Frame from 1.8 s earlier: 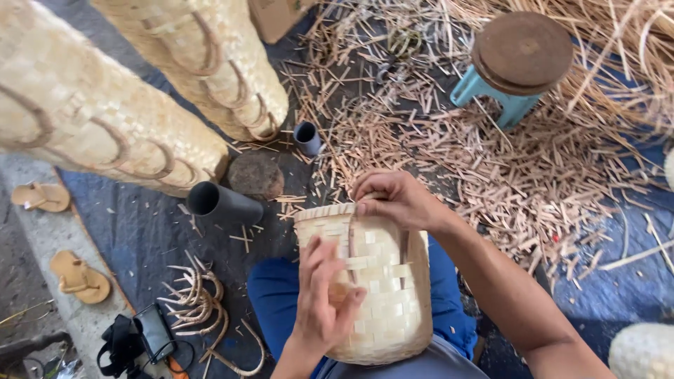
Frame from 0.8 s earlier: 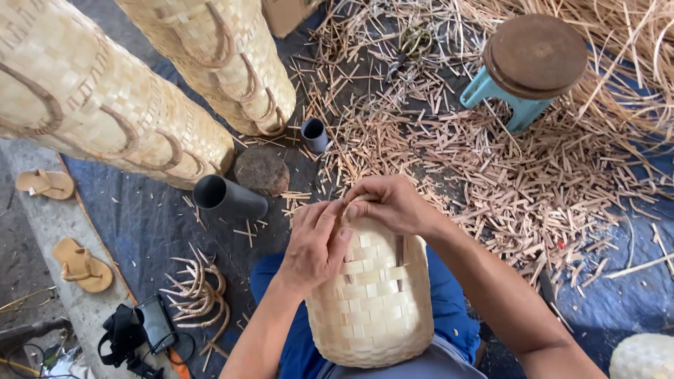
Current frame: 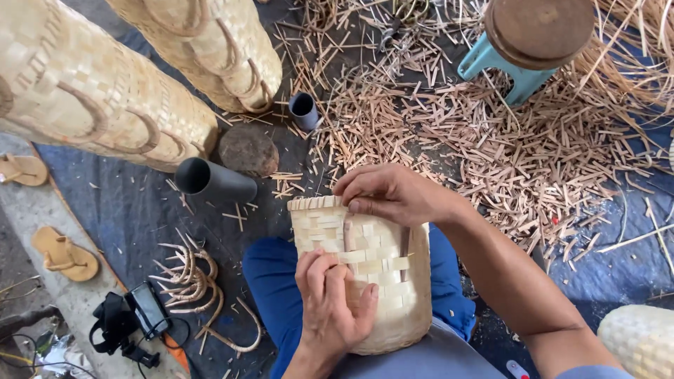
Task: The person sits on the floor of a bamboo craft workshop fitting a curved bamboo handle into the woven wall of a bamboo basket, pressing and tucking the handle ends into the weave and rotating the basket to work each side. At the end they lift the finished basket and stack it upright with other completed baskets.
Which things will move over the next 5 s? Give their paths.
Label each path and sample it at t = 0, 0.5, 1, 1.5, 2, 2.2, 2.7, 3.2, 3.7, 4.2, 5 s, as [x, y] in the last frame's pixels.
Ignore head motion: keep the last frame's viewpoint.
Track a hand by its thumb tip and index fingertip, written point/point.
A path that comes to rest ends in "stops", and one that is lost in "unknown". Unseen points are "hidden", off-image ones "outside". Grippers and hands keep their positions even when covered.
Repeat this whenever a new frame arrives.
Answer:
woven bamboo basket: [364, 274] [369, 278] [401, 234] [412, 266] [411, 265] [409, 266] [408, 262] [406, 259] [401, 261] [407, 266] [406, 267]
curved bamboo handle: [363, 215] [354, 201] [320, 239] [339, 276] [348, 273] [353, 274] [332, 271] [328, 271] [325, 282] [338, 272] [342, 268]
left hand: [372, 288]/[349, 273] [330, 213]/[305, 174] [314, 264]/[307, 230] [350, 280]/[343, 255] [352, 272]/[348, 257] [357, 272]/[354, 257] [360, 319]/[350, 291] [364, 314]/[317, 262] [337, 305]/[312, 260] [342, 263]/[341, 254] [342, 258]/[343, 247]
right hand: [353, 211]/[346, 208] [346, 201]/[324, 189] [432, 178]/[409, 159] [423, 221]/[400, 187] [421, 224]/[396, 192] [418, 226]/[391, 193] [415, 209]/[388, 188] [412, 207]/[386, 191] [405, 210]/[384, 190] [412, 217]/[387, 193] [411, 213]/[388, 193]

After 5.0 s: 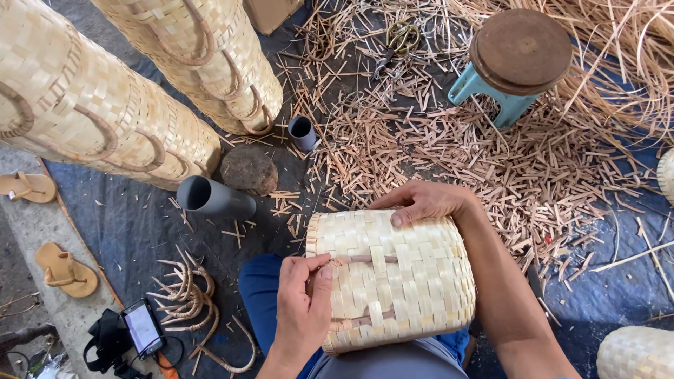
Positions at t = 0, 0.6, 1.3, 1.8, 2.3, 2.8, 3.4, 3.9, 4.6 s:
woven bamboo basket: [390, 279] [390, 277] [388, 269] [383, 277] [377, 273] [384, 262] [294, 303] [300, 298] [313, 314]
curved bamboo handle: [326, 280] [322, 293] [324, 300] [312, 286] [301, 274] [311, 272] [296, 274] [297, 251] [305, 233]
left hand: [326, 270]/[328, 260] [326, 292]/[328, 274] [312, 277]/[338, 259] [295, 269]/[311, 251] [315, 308]/[291, 274] [335, 312]/[320, 282] [281, 298]/[282, 263] [286, 279]/[274, 236] [299, 262]/[288, 233]
right hand: [393, 226]/[373, 208] [396, 231]/[373, 207] [397, 227]/[375, 206] [383, 220]/[369, 211] [384, 213]/[368, 202] [388, 205]/[371, 193] [344, 240]/[324, 221] [310, 266]/[299, 233] [312, 238]/[306, 225]

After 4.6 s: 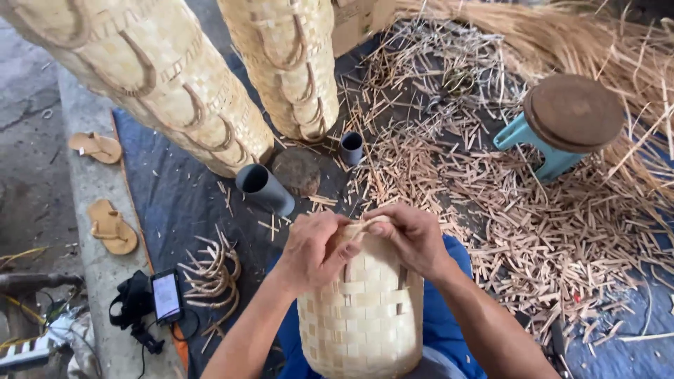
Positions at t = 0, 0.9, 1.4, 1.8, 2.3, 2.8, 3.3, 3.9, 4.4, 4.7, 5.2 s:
woven bamboo basket: [360, 302] [360, 302] [360, 301] [362, 297] [369, 284] [368, 283] [371, 279] [372, 281] [373, 280] [370, 292] [383, 287]
curved bamboo handle: [364, 226] [376, 228] [374, 236] [373, 240] [384, 236] [381, 241] [379, 246] [377, 243] [376, 251] [374, 244] [367, 228]
left hand: [357, 250]/[347, 224] [354, 284]/[355, 220] [358, 286]/[353, 220] [359, 288]/[352, 210] [385, 338]/[359, 313] [387, 332]/[361, 312] [387, 324]/[362, 306] [389, 330]/[364, 309] [390, 327]/[362, 312] [358, 271]/[330, 222] [347, 269]/[339, 222]
right hand: [371, 231]/[367, 219] [377, 231]/[368, 226] [373, 241]/[368, 235] [370, 245]/[363, 239] [380, 234]/[372, 225] [376, 240]/[372, 232] [370, 248]/[369, 236] [370, 243]/[375, 231] [367, 258]/[378, 244] [373, 252]/[362, 240] [391, 225]/[383, 199]

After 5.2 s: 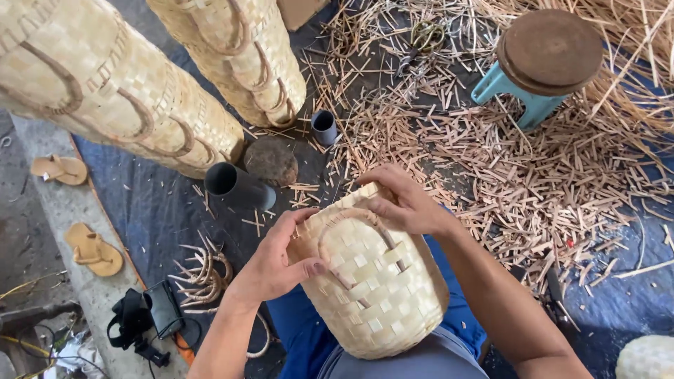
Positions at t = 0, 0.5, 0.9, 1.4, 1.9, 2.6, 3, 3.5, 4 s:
woven bamboo basket: [369, 274] [374, 272] [369, 256] [374, 258] [373, 257] [372, 256] [370, 262] [375, 264] [413, 266]
curved bamboo handle: [345, 215] [354, 208] [350, 200] [354, 203] [355, 203] [357, 200] [339, 206] [351, 200] [339, 263]
left hand: [325, 264]/[315, 213] [341, 254]/[319, 212] [343, 249]/[318, 209] [345, 251]/[319, 212] [347, 252]/[320, 213] [349, 249]/[322, 215] [327, 253]/[312, 219] [343, 251]/[310, 223] [371, 306]/[348, 269]
right hand: [370, 208]/[360, 181] [382, 199]/[370, 182] [397, 293]/[382, 287] [401, 310]/[380, 294] [399, 310]/[379, 291] [400, 312]/[375, 288] [438, 215]/[433, 193] [408, 218]/[390, 196] [427, 232]/[394, 190]

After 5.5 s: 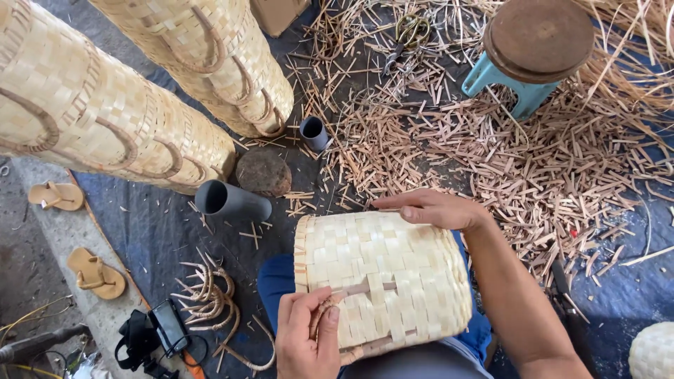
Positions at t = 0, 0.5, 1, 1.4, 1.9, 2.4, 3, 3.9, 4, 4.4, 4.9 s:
woven bamboo basket: [381, 284] [392, 284] [394, 277] [395, 272] [389, 274] [323, 317] [340, 314] [340, 298] [301, 280] [316, 253] [263, 269]
curved bamboo handle: [321, 311] [347, 307] [333, 319] [334, 307] [324, 301] [311, 259] [327, 242] [316, 242] [228, 279] hidden hidden
curved bamboo handle: [480, 278] [480, 278] [480, 278] [480, 278] [480, 278] [480, 278] [480, 278] [480, 278] [480, 278] [480, 278] [492, 261]
left hand: [331, 306]/[326, 289] [353, 301]/[349, 289] [339, 332]/[318, 288] [356, 331]/[324, 290] [340, 320]/[326, 289] [304, 278]/[304, 238] [314, 260]/[312, 231] [295, 261]/[289, 231] [241, 280]/[232, 254] unknown
right hand: [403, 214]/[378, 203] [392, 235]/[379, 214] [392, 227]/[378, 209] [391, 218]/[380, 208] [388, 218]/[380, 206] [342, 244]/[326, 206] [336, 247]/[323, 227] [380, 222]/[366, 196] [411, 203]/[393, 195] [380, 241]/[365, 223] [470, 265]/[475, 265]

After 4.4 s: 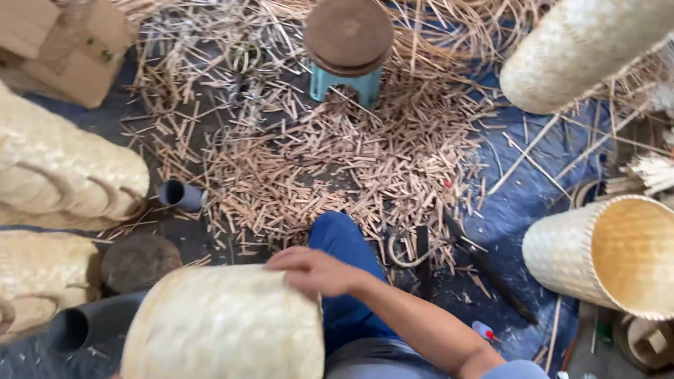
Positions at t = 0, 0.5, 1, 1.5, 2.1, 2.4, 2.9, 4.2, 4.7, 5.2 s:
woven bamboo basket: [224, 326] [198, 357] outside outside outside outside outside outside outside outside
curved bamboo handle: [398, 257] [401, 240] [403, 223] [406, 206] [415, 203] [405, 165] outside [149, 340] [140, 331] [115, 361]
right hand: [286, 280]/[268, 268] [389, 253]/[393, 251] [416, 252]/[420, 243] [403, 208]/[414, 206] [424, 200]/[420, 193] [410, 163]/[409, 160] [181, 342]/[161, 342] [192, 287]/[182, 296] [186, 283]/[168, 290] [175, 307]/[156, 311]

